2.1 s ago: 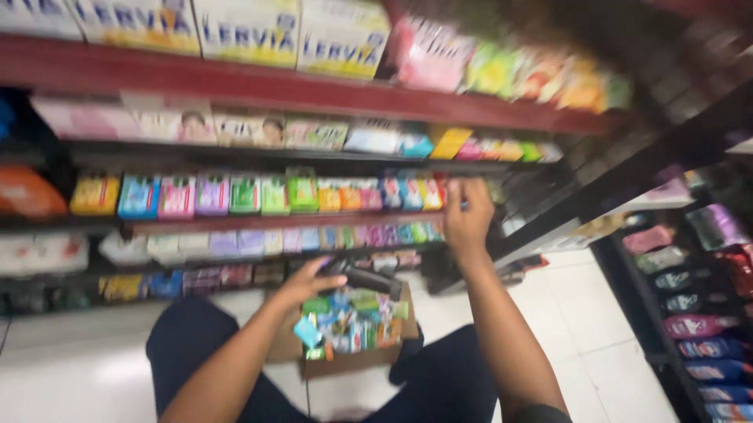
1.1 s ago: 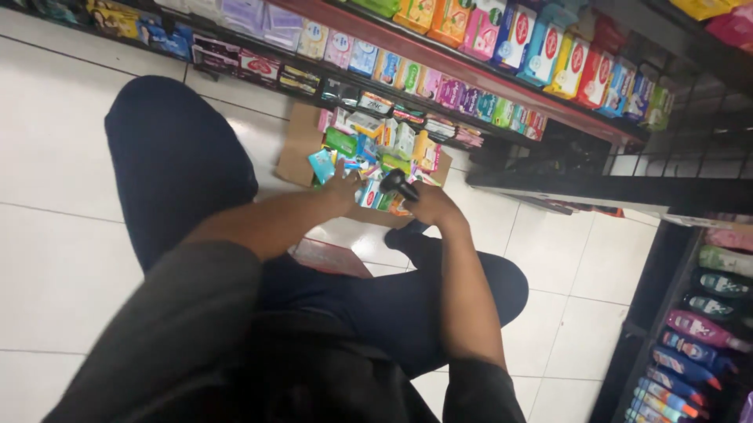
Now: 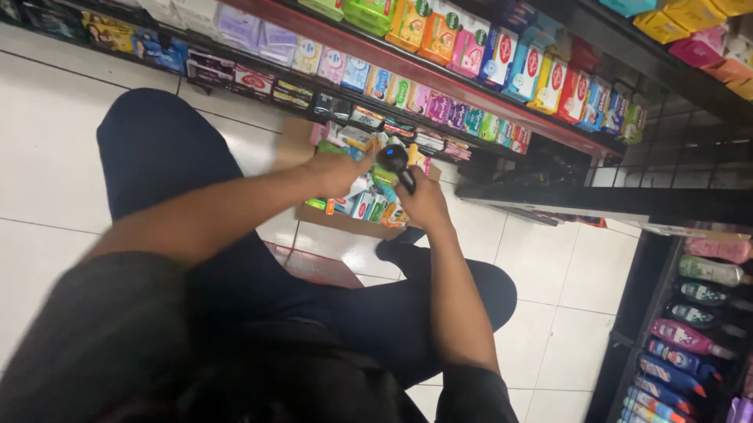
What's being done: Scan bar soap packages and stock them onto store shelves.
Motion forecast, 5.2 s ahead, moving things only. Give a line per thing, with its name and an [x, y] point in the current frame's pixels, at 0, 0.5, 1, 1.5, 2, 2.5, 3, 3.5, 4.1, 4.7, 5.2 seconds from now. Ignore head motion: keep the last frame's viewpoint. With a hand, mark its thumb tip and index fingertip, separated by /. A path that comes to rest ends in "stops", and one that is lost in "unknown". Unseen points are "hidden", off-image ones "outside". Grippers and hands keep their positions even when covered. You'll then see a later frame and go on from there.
black handheld barcode scanner: [397, 163] [397, 177] [398, 177] [398, 178] [390, 183] [391, 185] [383, 180] [362, 203] [372, 183] [374, 167] [374, 169]
white soap box with yellow edge: [368, 156] [349, 120] [354, 117] [358, 122] [360, 122] [361, 126] [382, 137] [388, 168] [398, 159] [558, 175] outside
left hand: [346, 188]/[360, 170] [357, 102]/[357, 97] [369, 99]/[367, 101] [361, 100]/[375, 109] [363, 103]/[375, 111] [364, 109]/[373, 113] [364, 146]/[398, 140] [371, 166]/[407, 153] [365, 206]/[372, 175] [364, 187]/[378, 155] [365, 185]/[376, 156]
right hand: [396, 185]/[407, 171] [402, 195]/[402, 167] [401, 194]/[403, 172] [398, 192]/[401, 171] [396, 200]/[394, 177] [394, 199]/[394, 177] [397, 184]/[413, 158] [391, 181]/[396, 160] [396, 174]/[402, 165] [553, 199]/[562, 192] outside

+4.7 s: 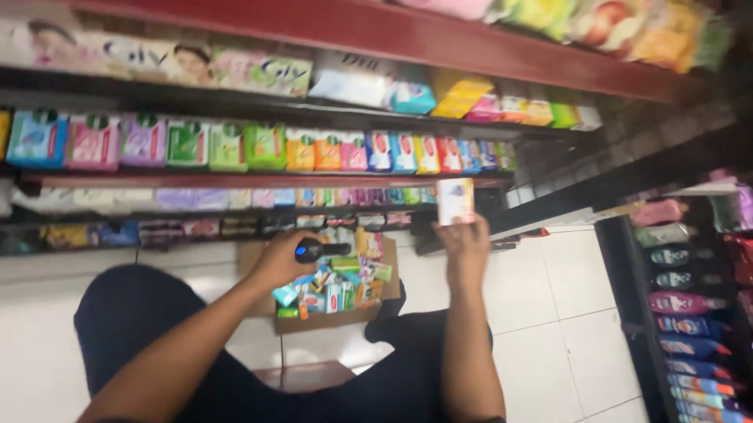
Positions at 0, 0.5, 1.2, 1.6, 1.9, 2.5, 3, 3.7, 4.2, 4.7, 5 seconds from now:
black handheld barcode scanner: [318, 249] [320, 251] [325, 243] [324, 243] [325, 241] [321, 243] [322, 273] [342, 231] [337, 226] stops
white soap box with yellow edge: [455, 201] [620, 125] [617, 118] [615, 116] [614, 115] [611, 124] hidden hidden hidden hidden hidden
white soap box with yellow edge: hidden hidden hidden hidden hidden hidden hidden hidden hidden [298, 223] [297, 241]
left hand: [315, 268]/[318, 239] [316, 267]/[317, 241] [321, 260]/[322, 232] [320, 257]/[320, 229] [320, 256]/[321, 229] [317, 259]/[317, 230] [320, 293]/[328, 254] [297, 254]/[302, 236] [319, 237]/[320, 225] [311, 250]/[308, 223] [299, 264]/[296, 222]
right hand: [459, 219]/[465, 212] [628, 135]/[630, 135] [612, 116]/[614, 123] [613, 113]/[612, 118] [611, 112]/[611, 121] [635, 131]/[640, 128] [330, 295]/[327, 255] [348, 248]/[356, 239] [340, 244]/[349, 236] stops

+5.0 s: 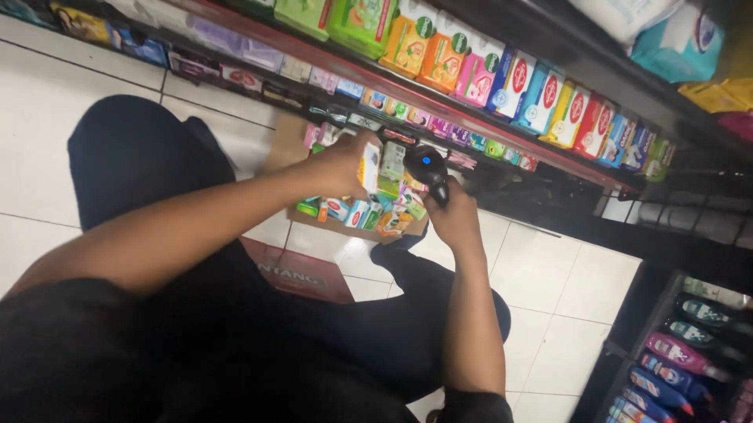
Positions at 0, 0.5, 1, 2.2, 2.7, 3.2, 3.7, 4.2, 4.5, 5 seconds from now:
black handheld barcode scanner: [428, 169] [408, 191] [409, 202] [408, 202] [408, 201] [404, 206] [387, 218] [390, 210] [399, 208] [433, 220]
white soap box with yellow edge: [368, 167] [369, 160] [361, 168] [362, 173] [360, 174] [364, 177] [378, 178] [392, 176] [413, 184] [651, 257]
left hand: [361, 197]/[375, 142] [365, 173]/[362, 131] [374, 154]/[374, 155] [362, 151]/[374, 159] [361, 154]/[372, 162] [366, 158]/[374, 160] [384, 189]/[383, 172] [386, 198]/[360, 161] [406, 242]/[399, 181] [417, 254]/[440, 171]
right hand: [424, 194]/[436, 184] [411, 217]/[418, 193] [412, 224]/[418, 198] [409, 224]/[418, 201] [410, 225]/[417, 202] [408, 230]/[413, 204] [395, 243]/[385, 213] [393, 234]/[394, 199] [403, 237]/[409, 201] [615, 285]/[652, 280]

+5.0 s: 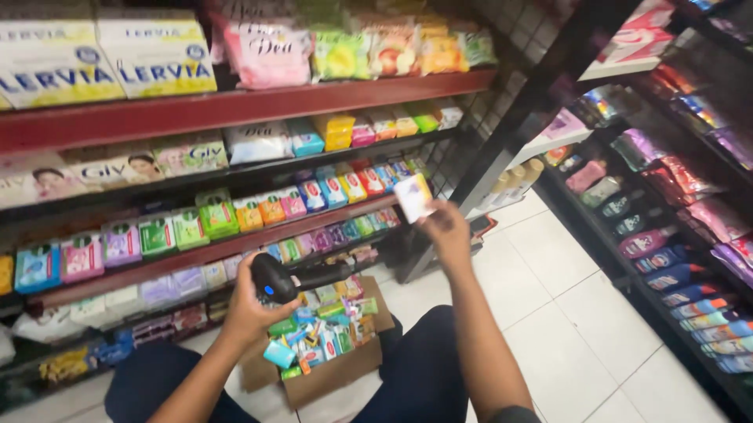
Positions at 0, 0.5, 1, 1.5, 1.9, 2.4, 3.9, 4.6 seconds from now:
black handheld barcode scanner: [286, 280] [269, 275] [262, 278] [271, 278] [275, 281] [274, 284] [318, 267] [312, 270]
white soap box with yellow edge: [413, 197] [462, 113] [455, 107] [452, 109] [449, 110] [447, 115] hidden hidden
left hand: [298, 305]/[262, 256] [285, 296]/[248, 254] [272, 294]/[242, 261] [284, 288]/[258, 263] [287, 292]/[260, 266] [287, 296]/[259, 269] [297, 317]/[292, 310] [287, 330]/[287, 330]
right hand: [420, 223]/[431, 204] [464, 118]/[472, 109] [447, 105]/[461, 99] [444, 104]/[456, 95] [433, 115]/[455, 94] [435, 120]/[454, 98] [330, 281]/[331, 272] [324, 284]/[326, 276]

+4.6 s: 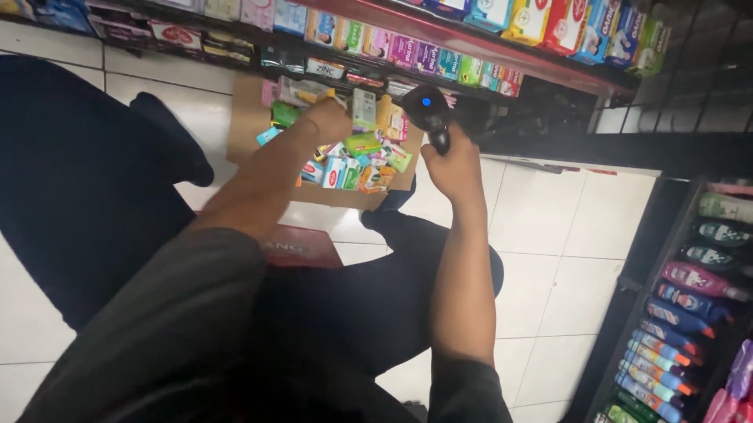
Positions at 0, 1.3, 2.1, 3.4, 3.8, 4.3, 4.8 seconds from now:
black handheld barcode scanner: [428, 114] [385, 150] [380, 155] [392, 179] [401, 163] [397, 77] [396, 66]
white soap box with yellow edge: [338, 103] [342, 94] [344, 98] [387, 138] [416, 135] outside outside
left hand: [335, 128]/[334, 127] [337, 94]/[337, 78] [339, 100]/[337, 84] [371, 151]/[389, 139] [386, 170]/[395, 137] [387, 104]/[393, 44] [390, 85]/[393, 25]
right hand: [429, 146]/[438, 134] [390, 173]/[395, 147] [387, 183]/[388, 153] [404, 149]/[394, 138] [430, 153]/[421, 140] [735, 172]/[743, 150] outside

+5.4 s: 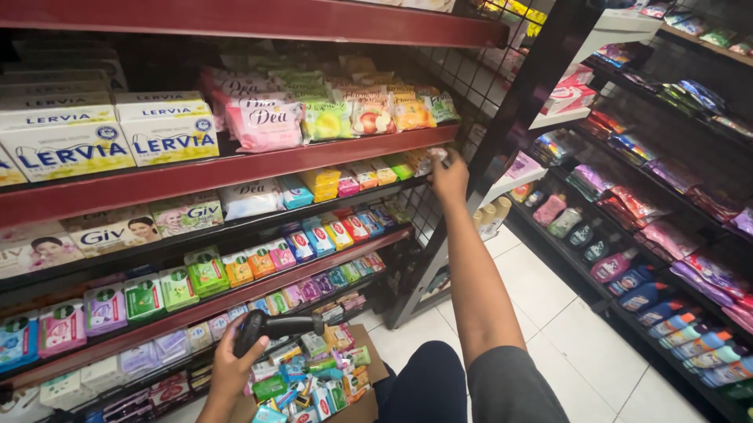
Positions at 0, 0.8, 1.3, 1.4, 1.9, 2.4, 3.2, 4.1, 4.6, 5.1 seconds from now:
black handheld barcode scanner: [265, 329] [265, 333] [262, 338] [260, 342] [284, 361] [324, 363] [293, 362] [300, 375] [303, 357] [301, 357]
white soap box with yellow edge: [439, 156] [436, 157] [429, 163] [424, 168] hidden hidden hidden hidden hidden hidden
orange and white soap box: hidden hidden hidden hidden hidden [257, 375] [260, 385] [236, 368] [241, 362] [246, 362]
left hand: [267, 340]/[252, 315] [265, 344]/[251, 319] [262, 350]/[247, 325] [262, 351]/[247, 325] [285, 376]/[269, 342] [263, 408]/[258, 410] [261, 404]/[261, 397] [227, 360]/[253, 353] [235, 358]/[256, 352] [241, 361]/[257, 349]
right hand: [435, 151]/[445, 149] [426, 150]/[435, 146] [427, 155]/[437, 152] [428, 159]/[442, 151] [311, 374]/[300, 354] [342, 371]/[347, 359] [308, 355]/[326, 363] [307, 390]/[301, 368] [303, 379]/[301, 377] [299, 376]/[296, 374]

